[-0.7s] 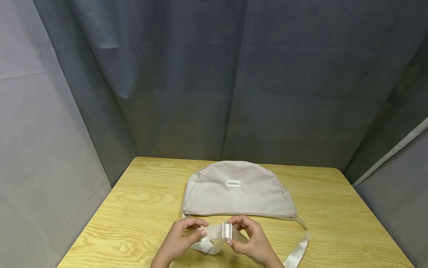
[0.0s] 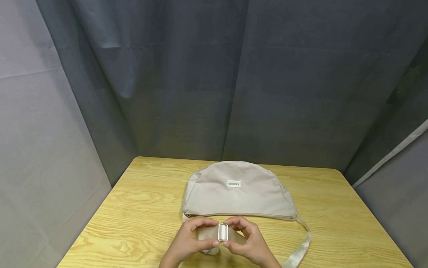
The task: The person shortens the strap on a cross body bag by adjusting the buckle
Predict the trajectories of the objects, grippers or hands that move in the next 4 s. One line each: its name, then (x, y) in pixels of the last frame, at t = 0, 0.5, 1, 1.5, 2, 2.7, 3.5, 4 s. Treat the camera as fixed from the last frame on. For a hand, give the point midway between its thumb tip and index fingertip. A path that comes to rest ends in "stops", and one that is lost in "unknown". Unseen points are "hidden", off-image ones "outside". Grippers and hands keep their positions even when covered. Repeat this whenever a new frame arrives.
right hand: (231, 231) (230, 231) (237, 229) (240, 232) (236, 229) (235, 227) (241, 228) (239, 225)

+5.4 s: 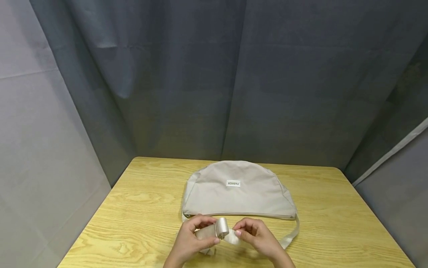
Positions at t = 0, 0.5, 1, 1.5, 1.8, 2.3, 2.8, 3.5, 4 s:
right hand: (240, 229) (237, 227) (230, 224) (237, 228) (235, 226) (232, 224) (231, 224) (229, 227) (230, 228)

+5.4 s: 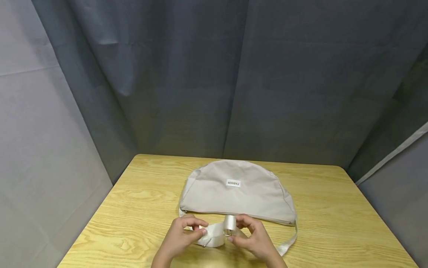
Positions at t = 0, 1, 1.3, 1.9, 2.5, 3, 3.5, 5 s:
left hand: (214, 227) (216, 222) (223, 222) (222, 227) (209, 227) (216, 224) (225, 226) (224, 227)

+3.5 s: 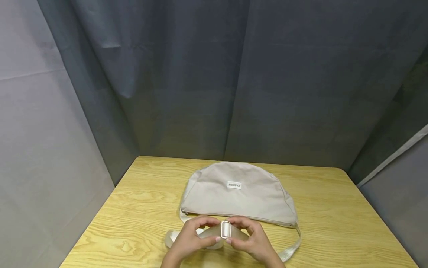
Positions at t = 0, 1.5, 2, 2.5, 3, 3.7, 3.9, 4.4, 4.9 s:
right hand: (233, 228) (240, 229) (239, 228) (231, 225) (233, 223) (241, 226) (236, 224) (234, 222) (243, 228)

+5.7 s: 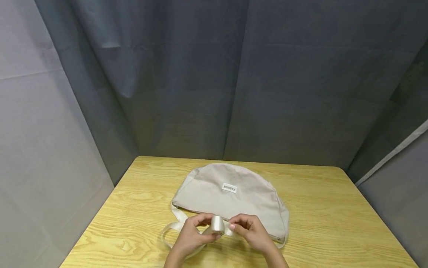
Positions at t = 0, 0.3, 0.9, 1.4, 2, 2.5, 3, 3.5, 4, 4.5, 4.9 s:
left hand: (225, 224) (226, 225) (227, 226) (228, 226) (223, 228) (216, 227) (211, 227) (225, 224) (224, 226) stops

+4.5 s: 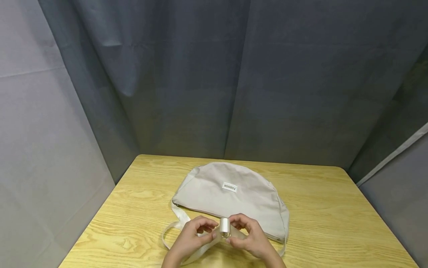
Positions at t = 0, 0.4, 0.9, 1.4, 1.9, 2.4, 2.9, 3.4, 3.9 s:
left hand: (224, 227) (225, 228) (214, 225) (201, 221) (216, 223) (228, 227) (226, 226) stops
right hand: (233, 228) (234, 227) (235, 227) (238, 224) (234, 225) (230, 227) (243, 227) (246, 223) (241, 223)

